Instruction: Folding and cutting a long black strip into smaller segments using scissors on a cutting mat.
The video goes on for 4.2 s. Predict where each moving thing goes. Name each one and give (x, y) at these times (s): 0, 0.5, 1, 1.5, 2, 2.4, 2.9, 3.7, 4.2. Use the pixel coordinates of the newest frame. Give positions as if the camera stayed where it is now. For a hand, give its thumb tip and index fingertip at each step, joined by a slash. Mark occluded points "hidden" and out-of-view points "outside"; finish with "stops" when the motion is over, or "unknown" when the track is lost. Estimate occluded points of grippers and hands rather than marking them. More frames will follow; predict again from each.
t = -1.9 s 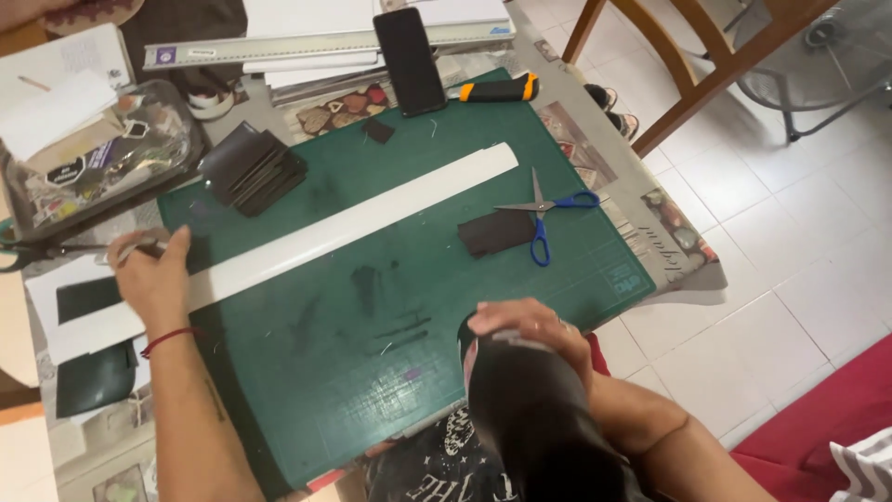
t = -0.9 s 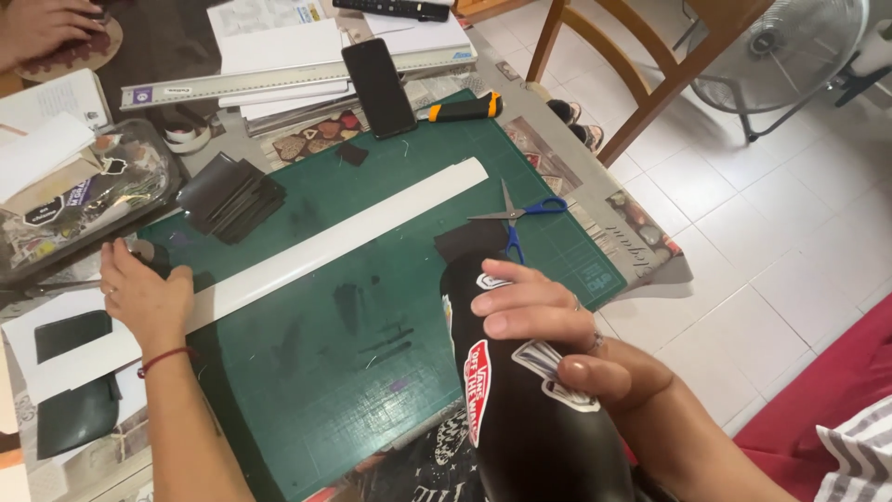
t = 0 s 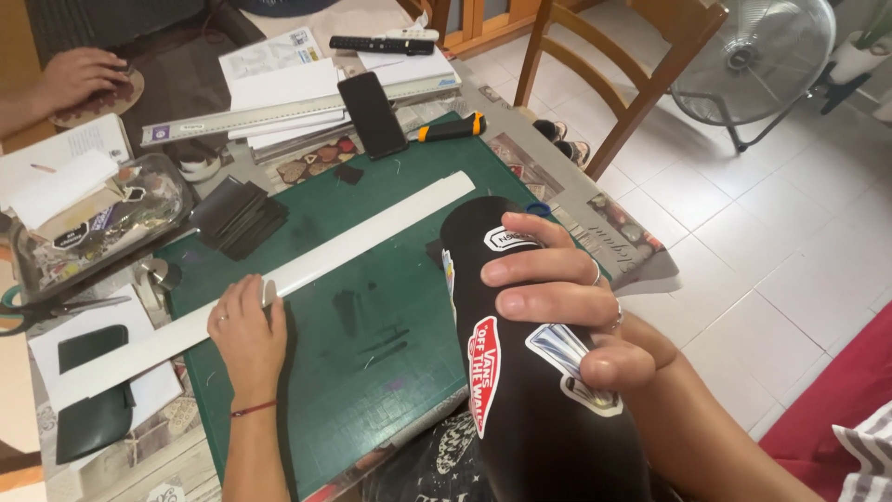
black water bottle with stickers: (537, 356) (551, 384) (566, 404) (558, 382) (451, 314) (295, 297) (172, 75) (180, 144) (183, 135)
left hand: (275, 299)/(260, 279) (281, 304)/(267, 288) (282, 306)/(270, 293) (284, 306)/(270, 291) (309, 301)/(294, 278) (342, 264)/(317, 237) (359, 256)/(338, 233) (360, 259)/(342, 239) (372, 263)/(354, 238)
right hand: (591, 372)/(579, 371) (585, 393)/(597, 393) (589, 404)/(615, 407) (595, 389)/(604, 394) (482, 354)/(504, 327) (360, 234)/(303, 231) (162, 103)/(192, 33) (171, 162)/(172, 100) (405, 164)/(397, 146)

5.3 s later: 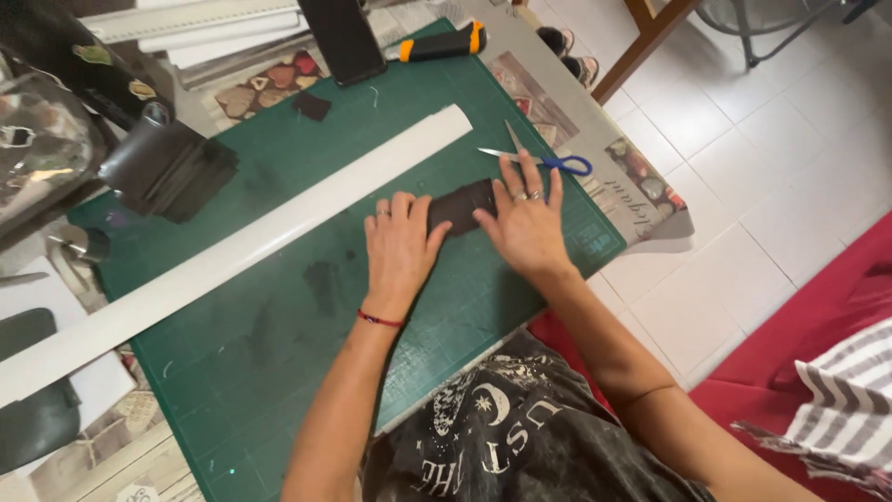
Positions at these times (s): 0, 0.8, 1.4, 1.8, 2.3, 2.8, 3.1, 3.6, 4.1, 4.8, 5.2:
small bunch of cut black pieces: (463, 208) (465, 222) (450, 225) (372, 209) (144, 137) (136, 158) stops
long black strip with white backing: (230, 254) (230, 254) (230, 254) (230, 254) (230, 254) (230, 254) (230, 254) (230, 254) (232, 249) (393, 249) (506, 159)
left hand: (450, 231)/(426, 204) (445, 226)/(457, 212) (424, 231)/(434, 232) (358, 215)/(366, 205) (134, 151)/(116, 113) (279, 166)/(268, 137) (356, 209)/(341, 185) (360, 205)/(339, 183) (342, 184)/(339, 174) (416, 256)/(412, 211) (394, 242)/(390, 209)
right hand: (475, 211)/(495, 182) (472, 225)/(466, 216) (457, 242)/(448, 192) (449, 248)/(449, 194) (438, 257)/(429, 223) (437, 259)/(428, 227) (438, 263)/(428, 233) (438, 264)/(429, 237) (440, 261)/(430, 232) (523, 181)/(538, 142) (527, 184)/(558, 126)

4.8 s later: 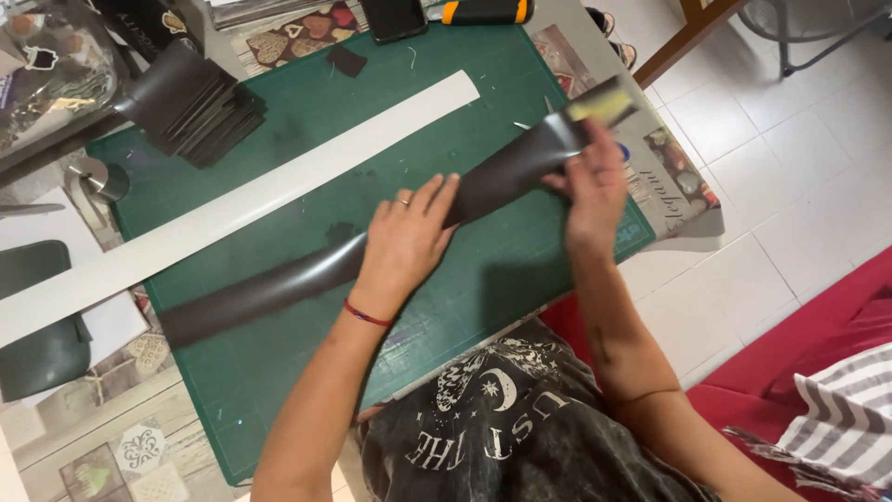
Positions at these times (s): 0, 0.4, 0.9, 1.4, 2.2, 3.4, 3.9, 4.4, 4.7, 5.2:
long black strip with white backing: (432, 216) (546, 135) (446, 195) (510, 178) (424, 231) (374, 230) (347, 223) (352, 217) stops
left hand: (451, 226)/(454, 180) (432, 210)/(433, 175) (430, 201)/(422, 159) (363, 245)/(351, 202) (350, 223)/(358, 216) (305, 255)/(303, 206) (268, 241)/(256, 193) (274, 233)/(266, 222) (262, 224)/(257, 210) (267, 225)/(265, 209)
right hand: (571, 160)/(592, 121) (587, 160)/(629, 101) (457, 210)/(459, 156) (511, 176)/(532, 149) (487, 239)/(499, 148) (461, 198)/(500, 187) (469, 187)/(479, 170) (472, 187)/(475, 154) (474, 179)/(480, 148) (474, 174)/(489, 147)

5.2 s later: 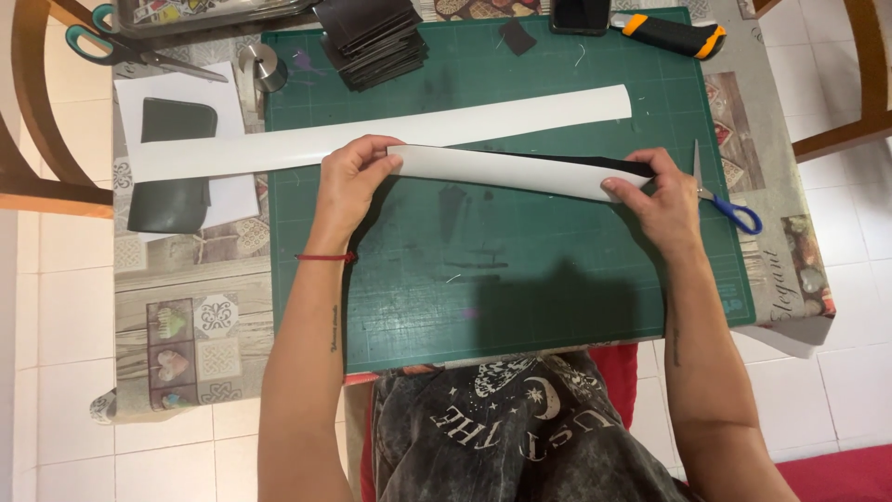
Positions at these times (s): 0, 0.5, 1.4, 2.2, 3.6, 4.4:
long black strip with white backing: (516, 172) (512, 173) (513, 174) (499, 165) stops
left hand: (398, 158)/(403, 143) (384, 155)/(392, 145) (393, 163)/(397, 150) (373, 153)/(376, 142) stops
right hand: (603, 184)/(628, 163) (596, 193)/(616, 171) (597, 192)/(617, 169) (608, 185)/(615, 166) (621, 181)/(618, 166) (626, 176)/(623, 168)

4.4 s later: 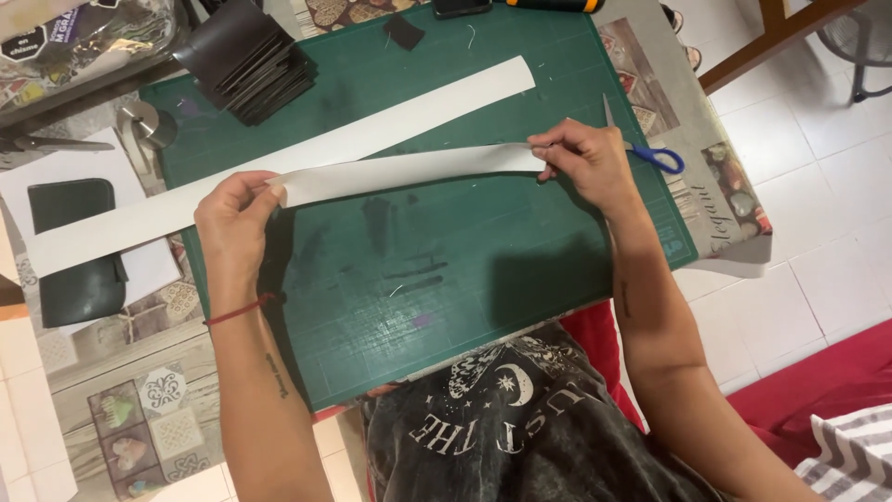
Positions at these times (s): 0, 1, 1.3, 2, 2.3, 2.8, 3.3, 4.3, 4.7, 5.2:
long black strip with white backing: (411, 167) (414, 202) (428, 253) (415, 255) (430, 193) (425, 189) (425, 188) (431, 187) (434, 182) (425, 181)
left hand: (275, 191)/(276, 178) (273, 196)/(273, 184) (299, 205)/(296, 192) (310, 203)/(312, 189) (346, 188)/(348, 175) (377, 202)/(384, 185) (362, 212)/(388, 183) (377, 202)/(384, 190) (373, 201)/(379, 190) (366, 199)/(369, 186)
right hand: (536, 151)/(530, 144) (558, 181)/(541, 176) (498, 246)/(457, 258) (458, 285)/(458, 288) (438, 227)/(448, 219) (461, 182)/(473, 180) (457, 182)/(475, 183) (459, 203)/(466, 128) (473, 187)/(472, 158) (477, 178)/(470, 162)

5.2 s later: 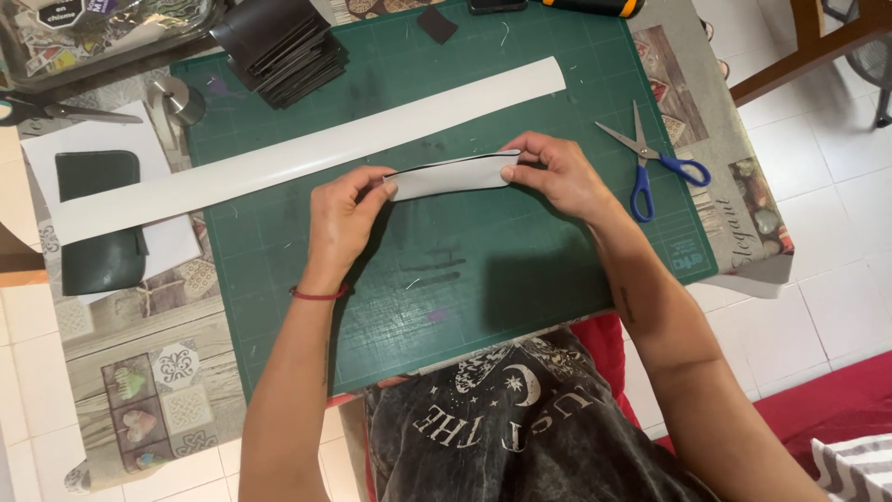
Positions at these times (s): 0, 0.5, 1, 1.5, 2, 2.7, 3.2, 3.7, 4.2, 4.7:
long black strip with white backing: (450, 176) (449, 176) (447, 180) (447, 175) (447, 177) (435, 245) (439, 241) (448, 208) stops
left hand: (390, 189)/(394, 176) (388, 187)/(393, 175) (380, 188)/(383, 176) (380, 187)/(381, 172) (380, 185)/(380, 171) (394, 204)/(406, 188) (410, 199)/(417, 187) (433, 205)/(441, 191) (427, 209)/(440, 193) (416, 218)/(440, 195)
right hand: (503, 176)/(496, 159) (509, 173)/(502, 160) (501, 171)/(492, 154) (504, 159)/(528, 180) (514, 161)/(530, 186) (455, 236)/(424, 245) (458, 248)/(444, 242) (466, 212)/(476, 210) stops

